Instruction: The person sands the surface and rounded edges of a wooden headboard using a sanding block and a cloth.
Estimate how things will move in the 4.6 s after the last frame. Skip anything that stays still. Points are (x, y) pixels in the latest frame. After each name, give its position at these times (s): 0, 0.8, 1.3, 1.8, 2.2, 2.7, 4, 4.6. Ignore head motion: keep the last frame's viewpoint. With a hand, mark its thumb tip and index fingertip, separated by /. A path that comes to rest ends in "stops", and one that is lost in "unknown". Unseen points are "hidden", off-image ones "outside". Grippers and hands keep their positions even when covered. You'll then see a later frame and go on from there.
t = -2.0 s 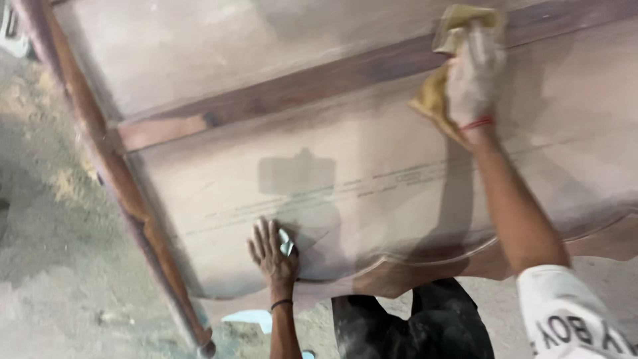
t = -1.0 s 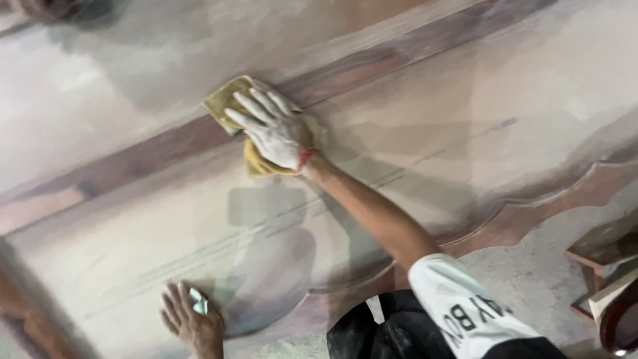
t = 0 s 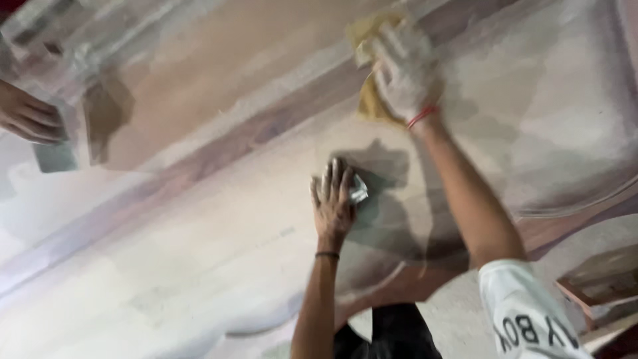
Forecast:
yellow cloth: (379, 70) (539, 93) (596, 42) (590, 51) (587, 16) (621, 33) (586, 137) outside
folded pale sandpaper: (357, 189) (427, 228) (422, 227) (497, 107) (495, 105) (496, 104) (502, 99) (507, 100)
left hand: (350, 203)/(346, 172) (420, 241)/(424, 210) (417, 229)/(419, 207) (491, 108)/(495, 78) (493, 113)/(488, 83) (496, 108)/(487, 81) (501, 102)/(494, 78) (510, 99)/(497, 79)
right hand: (376, 63)/(374, 38) (557, 78)/(566, 55) (616, 36)/(617, 16) (628, 30)/outside outside outside outside outside

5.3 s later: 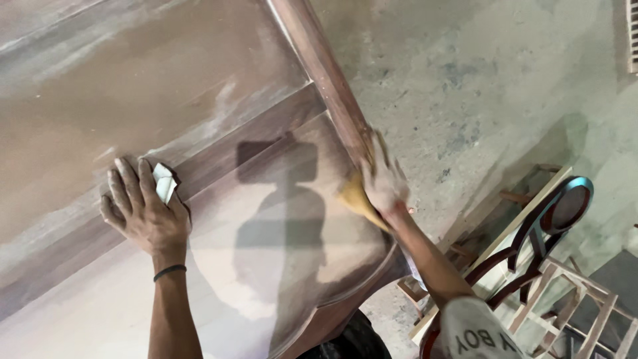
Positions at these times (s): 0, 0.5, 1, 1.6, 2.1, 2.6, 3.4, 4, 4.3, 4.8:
yellow cloth: (359, 194) (390, 257) (368, 269) stops
folded pale sandpaper: (164, 183) (159, 185) (282, 236) (404, 162) (378, 134) (375, 128) (374, 124) (396, 146) (386, 151) (376, 153)
left hand: (165, 181)/(142, 158) (163, 181)/(140, 159) (295, 236)/(283, 218) (369, 171)/(337, 151) (348, 148)/(316, 133) (349, 151)/(319, 137) stops
right hand: (363, 160)/(377, 133) (399, 232)/(412, 210) (372, 277)/(382, 253) (403, 165)/(399, 154) (374, 140)/(379, 135) (368, 143)/(374, 125) (368, 139)/(372, 127) (394, 139)/(386, 132) (395, 142)/(385, 133) (378, 150)/(390, 129)

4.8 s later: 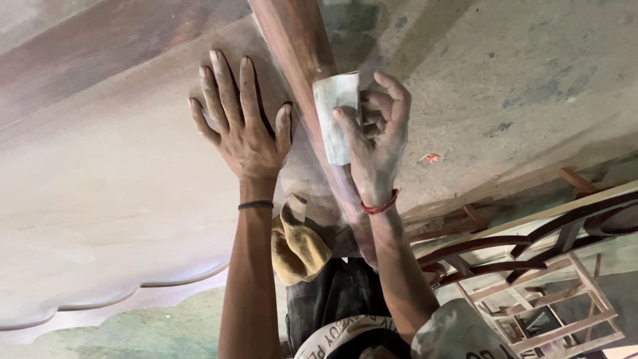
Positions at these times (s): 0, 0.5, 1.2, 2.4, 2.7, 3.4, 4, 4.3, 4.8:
folded pale sandpaper: (337, 115) (333, 118) (332, 123) (358, 130) (346, 124) (338, 99) (332, 108) (334, 88) (333, 102)
left hand: (283, 102)/(243, 63) (286, 103)/(242, 62) (286, 105)/(241, 64) (286, 107)/(241, 66) (286, 106)/(242, 64) (287, 107)/(244, 65) (293, 116)/(246, 76) (295, 103)/(247, 62) (297, 107)/(247, 68)
right hand: (341, 111)/(375, 79) (315, 139)/(355, 105) (350, 129)/(367, 107) (371, 139)/(363, 116) (358, 136)/(361, 121) (321, 124)/(327, 98) (325, 122)/(317, 105) (323, 103)/(316, 82) (324, 113)/(320, 93)

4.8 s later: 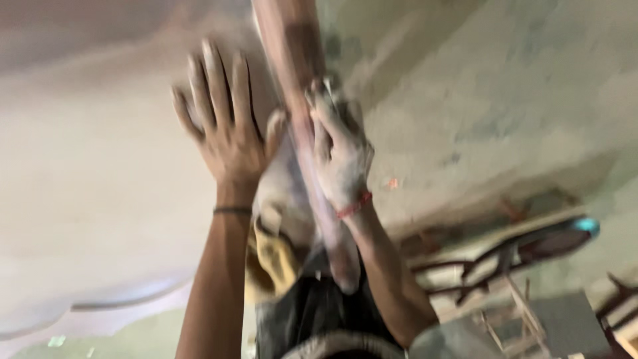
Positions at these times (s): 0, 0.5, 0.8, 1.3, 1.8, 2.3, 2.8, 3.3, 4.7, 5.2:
yellow cloth: (271, 259) (271, 259) (271, 259) (271, 259) (271, 259) (271, 259) (271, 259) (253, 263) (272, 62) (343, 302)
folded pale sandpaper: (327, 97) (333, 79) (327, 92) (332, 87) (330, 76) (328, 76) (323, 109) (262, 246) hidden hidden
left hand: (287, 99)/(239, 52) (288, 96)/(241, 48) (285, 96)/(234, 47) (281, 91)/(231, 39) (279, 89)/(229, 38) (280, 99)/(231, 53) (268, 94)/(233, 47) (274, 98)/(236, 50) (239, 89)/(229, 50) (264, 126)/(244, 88)
right hand: (316, 107)/(315, 86) (320, 104)/(321, 80) (313, 110)/(313, 94) (319, 70)/(322, 44) (317, 100)/(316, 78) (312, 101)/(312, 72) (305, 147)/(313, 129) (258, 256)/(262, 231) (274, 59)/(316, 1) (349, 268)/(364, 252)

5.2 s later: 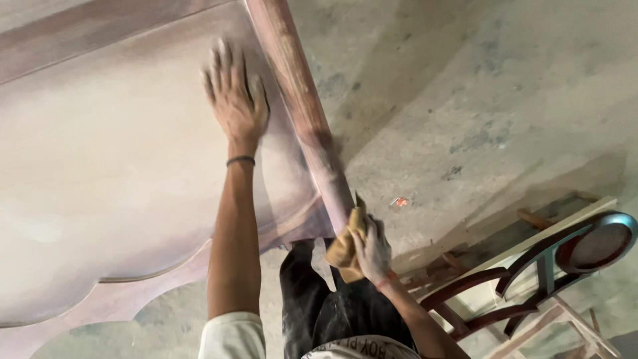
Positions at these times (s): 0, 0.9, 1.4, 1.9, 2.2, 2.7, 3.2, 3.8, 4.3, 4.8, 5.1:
yellow cloth: (348, 244) outside outside outside outside outside outside outside outside outside outside
left hand: (257, 77)/(240, 49) outside outside outside outside outside outside outside outside outside outside
right hand: (353, 229)/(365, 212) outside outside outside outside outside outside outside outside outside outside

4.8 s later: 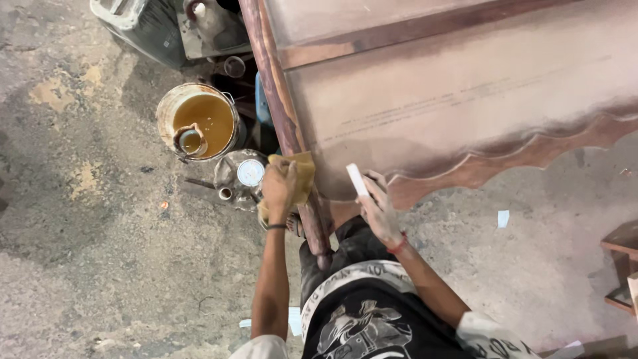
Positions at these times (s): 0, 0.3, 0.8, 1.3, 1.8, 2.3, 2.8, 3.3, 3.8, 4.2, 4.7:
yellow cloth: (293, 179) (281, 103) (272, 92) (264, 106) (265, 105) (263, 108) (262, 110) (264, 108) (267, 96) (269, 101) (270, 92)
folded pale sandpaper: (357, 182) (314, 90) (284, 58) (287, 64) (287, 67) (286, 55) (280, 51) (285, 68) (283, 54) (284, 68) (284, 54)
left hand: (296, 163)/(289, 163) (296, 106)/(261, 92) (294, 97)/(264, 89) (279, 111)/(265, 105) (279, 111)/(263, 105) (279, 119)/(259, 113) (278, 118)/(259, 110) (277, 113)/(261, 105) (280, 104)/(262, 95) (279, 105)/(263, 95) (282, 100)/(264, 90)
right hand: (363, 195)/(357, 177) (314, 105)/(312, 86) (282, 72)/(283, 51) (288, 73)/(284, 54) (288, 78)/(284, 59) (288, 76)/(285, 55) (286, 77)/(282, 53) (288, 80)/(282, 57) (287, 77)/(281, 56) (286, 79)/(280, 59) (283, 74)/(283, 55)

